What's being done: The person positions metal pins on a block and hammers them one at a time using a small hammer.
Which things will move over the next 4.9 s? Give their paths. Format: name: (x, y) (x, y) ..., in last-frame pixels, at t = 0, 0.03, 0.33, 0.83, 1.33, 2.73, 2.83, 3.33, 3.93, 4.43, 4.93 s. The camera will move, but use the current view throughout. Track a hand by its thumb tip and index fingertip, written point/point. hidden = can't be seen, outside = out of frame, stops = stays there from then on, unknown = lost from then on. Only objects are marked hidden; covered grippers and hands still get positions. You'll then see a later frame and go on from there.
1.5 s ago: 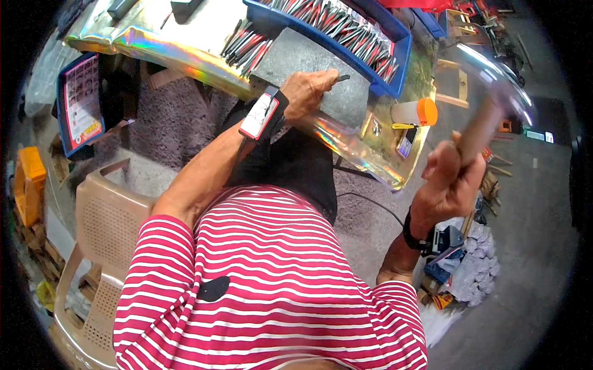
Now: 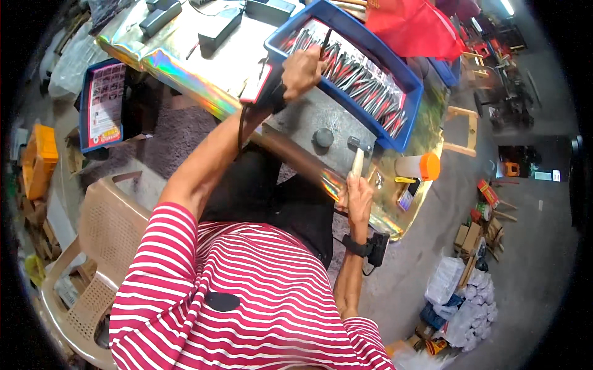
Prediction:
red and black metal pin: hidden hidden hidden hidden hidden hidden hidden (255, 87) (273, 104) (279, 115) (308, 126)
left hand: (322, 67)/(318, 62) (321, 62)/(317, 56) (305, 45)/(305, 42) (254, 66)/(258, 62) (257, 88)/(254, 80) (240, 78)/(244, 73) (239, 78)/(244, 71) (247, 100)/(254, 84) (273, 129)/(278, 109) (286, 140)/(288, 126) (317, 153)/(318, 142)
right hand: (352, 173)/(346, 184) (351, 174)/(346, 185) (347, 176)/(349, 188) (349, 174)/(352, 187) (354, 181)/(354, 193) (383, 186)/(383, 186) (383, 184)/(383, 184) (384, 182)/(383, 185) (383, 182)/(383, 185) (382, 183)/(381, 186) (387, 184)/(388, 182)

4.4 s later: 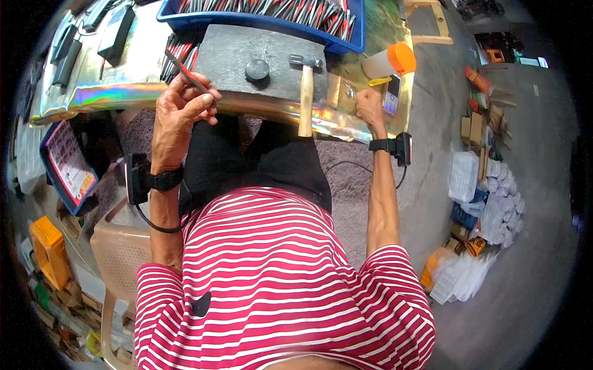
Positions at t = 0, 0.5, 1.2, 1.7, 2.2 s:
red and black metal pin: (189, 76) (222, 70) (232, 75) (237, 81) (221, 83)
left hand: (208, 96)/(206, 81) (244, 91)/(243, 80) (248, 78)/(255, 72) (249, 84)/(256, 75) (247, 89)/(251, 80)
right hand: (356, 93)/(356, 97) (359, 92)/(360, 90) (285, 81)/(280, 85) (281, 85)/(281, 87) (274, 89)/(275, 94)

